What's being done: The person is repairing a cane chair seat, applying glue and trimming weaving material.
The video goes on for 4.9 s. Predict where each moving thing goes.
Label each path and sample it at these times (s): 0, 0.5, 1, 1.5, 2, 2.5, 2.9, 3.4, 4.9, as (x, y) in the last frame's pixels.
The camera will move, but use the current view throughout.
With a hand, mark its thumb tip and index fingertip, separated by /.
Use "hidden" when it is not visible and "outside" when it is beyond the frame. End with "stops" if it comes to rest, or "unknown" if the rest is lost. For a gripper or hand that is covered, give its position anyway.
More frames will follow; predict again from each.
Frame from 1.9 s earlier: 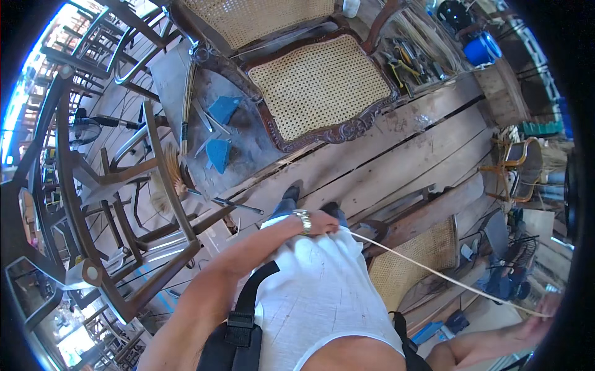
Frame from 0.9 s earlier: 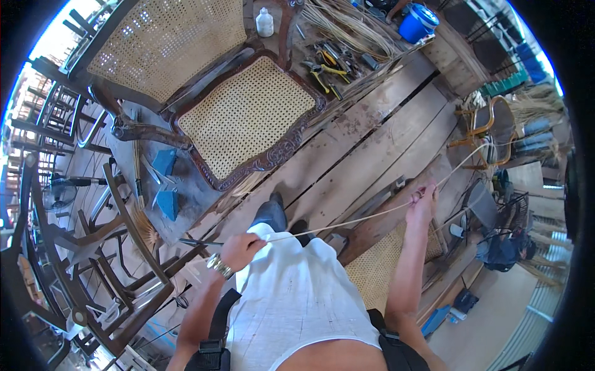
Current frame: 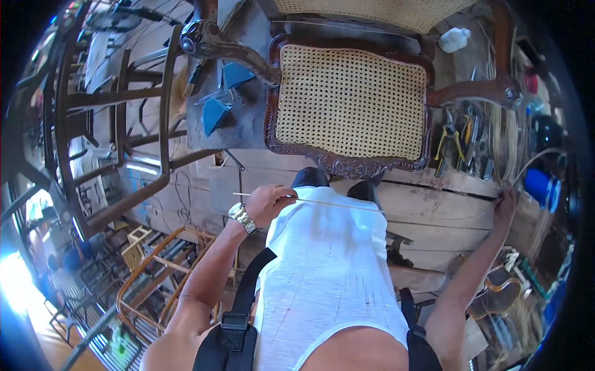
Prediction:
long rattan strand: (395, 216) (423, 195) (415, 180) (449, 211) (437, 205) (395, 178) (387, 164) (395, 158) (385, 154)
left hand: (293, 200)/(294, 197) (289, 202)/(292, 197) (290, 215)/(292, 213) (314, 224)/(315, 220) (321, 189)/(321, 185) (279, 161)/(255, 159) (277, 146)/(273, 143) (277, 133)/(254, 131) (344, 155)/(323, 146)
right hand: (508, 184)/(505, 180) (486, 154)/(482, 156) (509, 155)/(506, 153) unknown

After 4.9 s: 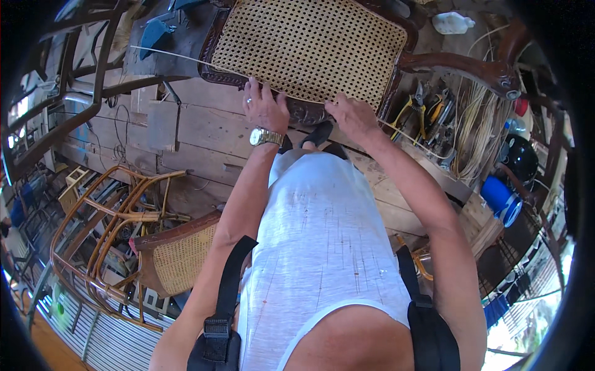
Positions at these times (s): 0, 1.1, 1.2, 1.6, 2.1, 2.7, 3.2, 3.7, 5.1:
long rattan strand: (335, 105) (334, 103) (331, 104) (333, 102) (328, 104) (327, 105) (325, 106) (325, 106) (325, 112)
left hand: (286, 95)/(264, 81) (307, 102)/(264, 82) (306, 102)/(263, 81) (287, 96)/(263, 80) (266, 87)/(258, 80) (243, 76)/(240, 72) (218, 66)/(208, 61) (220, 60)/(211, 47) (230, 22)/(222, 21)
right hand: (339, 113)/(331, 108) (344, 104)/(346, 100) (340, 103)/(346, 98) (336, 102)/(348, 94) (340, 102)/(350, 96) (347, 109)/(356, 103) (349, 111)/(357, 107) stops

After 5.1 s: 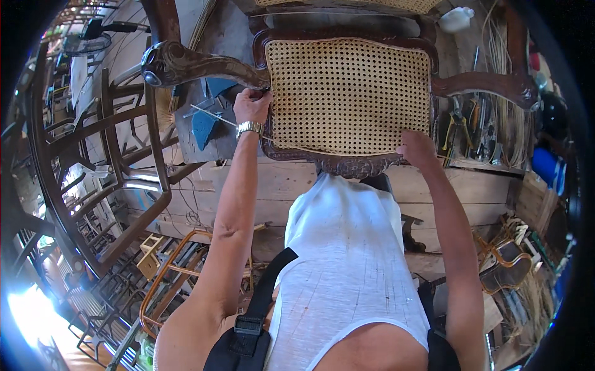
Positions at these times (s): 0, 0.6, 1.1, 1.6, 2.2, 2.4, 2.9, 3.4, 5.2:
long rattan strand: (383, 154) (381, 153) (382, 152) (380, 152) (380, 151) (380, 148) (366, 185) (369, 213) (422, 156)
left hand: (270, 95)/(261, 94) (269, 95)/(259, 94) (268, 99)/(262, 96) (265, 101)/(264, 93) (260, 107)/(272, 87) (257, 102)/(273, 85) (281, 151)/(278, 140) (279, 145)/(281, 145) (260, 185)/(264, 185)
right hand: (398, 150)/(406, 142) (399, 149)/(405, 141) (398, 148)/(403, 138) (398, 148)/(404, 139) (399, 148)/(404, 136) (399, 146)/(404, 135) (396, 191)/(401, 192) (383, 222)/(385, 221) (496, 149)/(501, 144)

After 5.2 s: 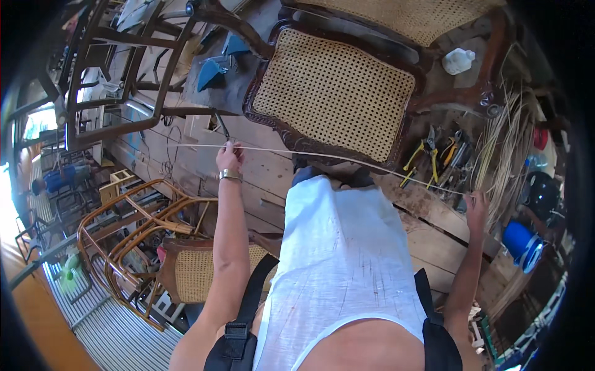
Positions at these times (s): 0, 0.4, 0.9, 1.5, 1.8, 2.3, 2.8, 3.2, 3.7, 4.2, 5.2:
long rattan strand: (381, 168) (379, 165) (361, 196) (392, 203) (396, 213) (400, 216) (404, 220) (406, 223) (459, 192) (433, 230) (404, 164)
left hand: (230, 142)/(233, 143) (255, 119)/(249, 101) (268, 105)/(261, 84) (276, 107)/(275, 84) (295, 117)/(299, 97) (326, 128)/(333, 110) (350, 136)/(357, 123) (367, 146)/(376, 131) (414, 208)/(410, 182) (372, 211)/(370, 207) (389, 143)/(386, 144)
right hand: (466, 197)/(473, 195) (459, 209)/(467, 205) (454, 219)/(459, 218) (453, 219)/(458, 219) (450, 217)/(455, 216) (446, 217)/(452, 218) (443, 218)/(448, 218) (442, 218)/(447, 218) (451, 205)/(448, 200) (498, 197)/(504, 195) (425, 158)/(436, 147)

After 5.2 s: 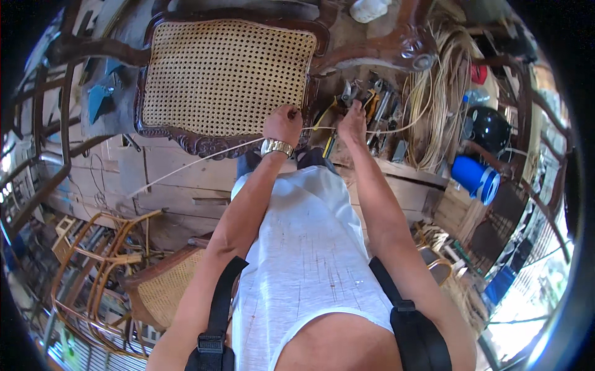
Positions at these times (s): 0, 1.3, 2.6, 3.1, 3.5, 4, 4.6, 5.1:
long rattan strand: (321, 129) (334, 129) (346, 149) (340, 148) (332, 153) (339, 148) (347, 146) (350, 145)
yellow and green pruning shears: (342, 102) (374, 127) (380, 143) (358, 127) (341, 129) (331, 122) (336, 117) (333, 113)
right hand: (344, 116)/(355, 102) (385, 101)/(365, 127) (398, 143)/(363, 141) (361, 123)/(345, 127) (340, 127)/(333, 133) (326, 119)/(331, 129) (325, 119)/(332, 123) (325, 119)/(334, 121)

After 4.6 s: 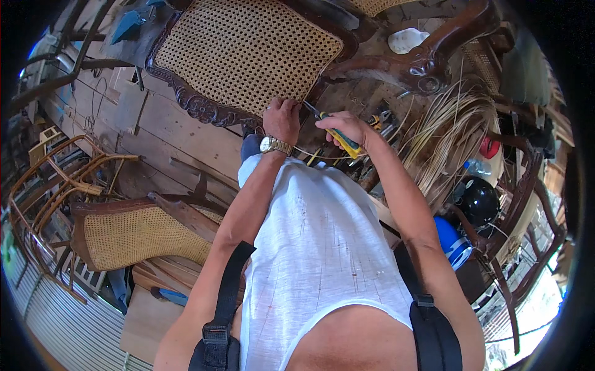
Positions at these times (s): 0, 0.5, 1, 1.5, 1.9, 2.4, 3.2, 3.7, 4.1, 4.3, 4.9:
yellow and green pruning shears: (330, 125) (329, 121) (329, 119) (329, 118) (329, 118) (328, 117) (328, 118) (329, 116) (329, 120) (330, 134) (361, 129)
left hand: (298, 106)/(295, 104) (298, 106)/(296, 104) (298, 105)/(296, 103) (298, 106)/(295, 104) (298, 105)/(296, 104) (298, 105)/(295, 102) (298, 105)/(294, 103) (299, 105)/(295, 103) (301, 105)/(297, 101) (305, 119)/(305, 111) (303, 104)/(297, 105)
right hand: (318, 123)/(324, 131) (318, 124)/(327, 129) (321, 127)/(327, 129) (322, 126)/(328, 130) (322, 127)/(328, 130) (321, 127)/(328, 131) (322, 128)/(326, 127) (324, 128)/(327, 122) (325, 133)/(326, 119) (328, 147)/(332, 123) (349, 129)/(355, 133)

